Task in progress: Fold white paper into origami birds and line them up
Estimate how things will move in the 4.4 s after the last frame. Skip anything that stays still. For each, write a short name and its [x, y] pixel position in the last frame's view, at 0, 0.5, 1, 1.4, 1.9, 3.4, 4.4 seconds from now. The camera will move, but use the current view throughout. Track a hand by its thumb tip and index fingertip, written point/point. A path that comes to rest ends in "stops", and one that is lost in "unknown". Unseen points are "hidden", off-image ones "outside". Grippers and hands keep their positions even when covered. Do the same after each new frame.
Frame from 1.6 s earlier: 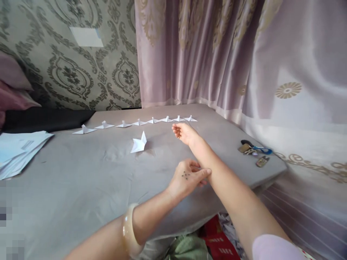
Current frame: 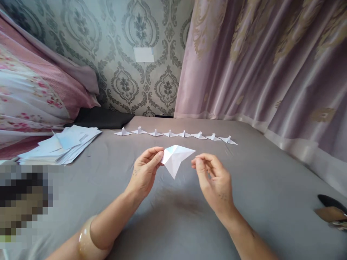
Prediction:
white folded origami paper: [176, 159] [178, 160] [179, 164] [178, 167] [178, 169] stops
left hand: [163, 153]/[163, 151] [172, 160]/[172, 158] [175, 163]/[177, 159] [176, 166]/[177, 164] [176, 168]/[178, 169] [178, 172]/[178, 172] [176, 171]/[175, 173]
right hand: [198, 161]/[197, 160] [181, 168]/[185, 161] [184, 168]/[183, 163] [183, 168]/[181, 165] [184, 169]/[179, 170] [184, 173]/[178, 172] [182, 176]/[176, 174]

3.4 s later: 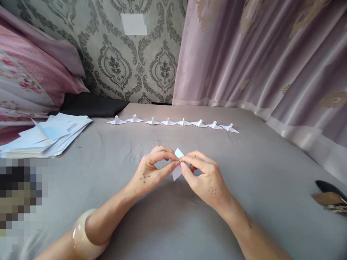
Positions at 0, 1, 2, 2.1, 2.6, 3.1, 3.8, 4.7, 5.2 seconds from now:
white folded origami paper: [178, 163] [177, 161] [181, 165] [180, 165] [177, 167] [181, 168] [180, 165] [180, 153] [179, 152]
left hand: [178, 163]/[179, 164] [176, 162]/[175, 164] [175, 161]/[178, 160] [175, 161]/[178, 160] [177, 155]/[174, 161] [178, 161]/[177, 166] [179, 160]/[177, 164] [179, 160]/[175, 153] [178, 161]/[179, 160]
right hand: [185, 165]/[178, 164] [183, 168]/[176, 165] [189, 163]/[182, 158] [188, 163]/[181, 160] [181, 161]/[179, 165] [183, 161]/[182, 169] [183, 161]/[180, 166] [183, 159]/[181, 160] [186, 159]/[184, 159]

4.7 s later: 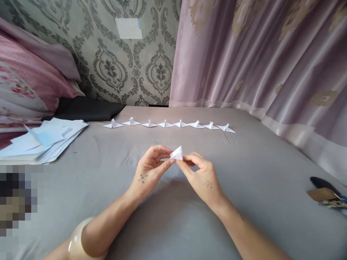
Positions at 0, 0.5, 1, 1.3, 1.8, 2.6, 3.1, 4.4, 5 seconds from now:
white folded origami paper: [177, 155] [176, 154] [177, 156] [177, 157] [177, 159] [176, 166] [176, 173] [169, 165] [170, 159]
left hand: [176, 162]/[171, 155] [175, 163]/[176, 162] [174, 164]/[177, 161] [175, 163]/[176, 162] [176, 165]/[176, 164] [176, 164]/[173, 162] [181, 168]/[179, 174] [171, 161]/[170, 166] [171, 161]/[170, 165]
right hand: [180, 161]/[178, 162] [183, 161]/[181, 160] [181, 162]/[179, 163] [181, 163]/[179, 165] [182, 164]/[179, 167] [180, 164]/[178, 166] [179, 161]/[177, 164] [171, 164]/[174, 172] [175, 161]/[172, 164]

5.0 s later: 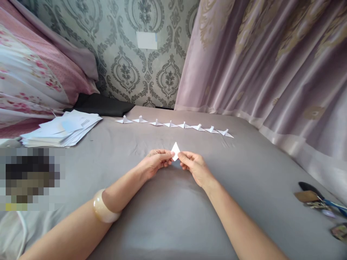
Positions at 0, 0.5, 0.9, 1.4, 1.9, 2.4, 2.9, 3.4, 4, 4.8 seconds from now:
white folded origami paper: [175, 152] [177, 149] [177, 149] [176, 150] [174, 147] [169, 146] [169, 144] [174, 146] [176, 150] [172, 151]
left hand: [176, 153]/[174, 157] [176, 150]/[178, 155] [181, 153]/[178, 156] [179, 152]/[177, 159] [171, 143]/[175, 159] [170, 144]/[168, 153] [171, 143]/[171, 154] [174, 147]/[172, 155] [174, 147]/[173, 155] [168, 151]/[169, 152]
right hand: [179, 152]/[176, 156] [180, 153]/[178, 157] [180, 152]/[180, 160] [176, 146]/[179, 153] [173, 141]/[177, 152] [170, 145]/[169, 152] [171, 145]/[171, 153] [173, 144]/[173, 151] [175, 141]/[172, 148] [175, 154]/[175, 153]

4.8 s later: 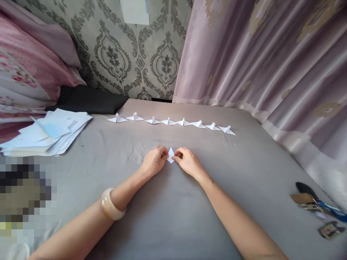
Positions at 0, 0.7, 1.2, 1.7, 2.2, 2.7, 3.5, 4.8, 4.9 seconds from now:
left hand: [166, 156]/[168, 156] [167, 157]/[168, 156] [166, 156]/[168, 158] [166, 158]/[167, 161] [165, 158]/[168, 160] [163, 161]/[166, 164] [170, 158]/[167, 159] [166, 157]/[169, 159] [166, 160]/[170, 158]
right hand: [173, 158]/[174, 157] [175, 157]/[174, 155] [175, 157]/[174, 157] [175, 158]/[173, 157] [177, 158]/[173, 161] [180, 161]/[173, 162] [174, 159]/[174, 156] [179, 158]/[174, 160] [179, 160]/[173, 159]

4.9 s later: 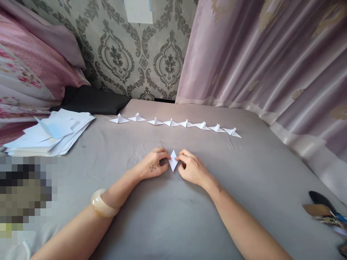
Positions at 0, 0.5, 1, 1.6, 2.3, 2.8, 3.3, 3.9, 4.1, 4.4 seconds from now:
white folded origami paper: [173, 161] [173, 161] [173, 159] [173, 160] [173, 160] [174, 160] [173, 161] [174, 160] [174, 157] [174, 154]
left hand: [167, 163]/[172, 161] [170, 159]/[170, 162] [169, 156]/[169, 160] [171, 156]/[168, 159] [169, 158]/[168, 161] [169, 163]/[172, 165] [164, 172]/[168, 171] [173, 159]/[171, 159] [174, 157]/[172, 157] [174, 154]/[170, 153]
right hand: [182, 164]/[175, 162] [179, 162]/[176, 163] [177, 158]/[178, 160] [177, 157]/[178, 160] [177, 158]/[178, 160] [178, 161]/[172, 161] [182, 167]/[175, 164] [176, 160]/[178, 160] [177, 157]/[179, 152] [177, 153]/[178, 151]

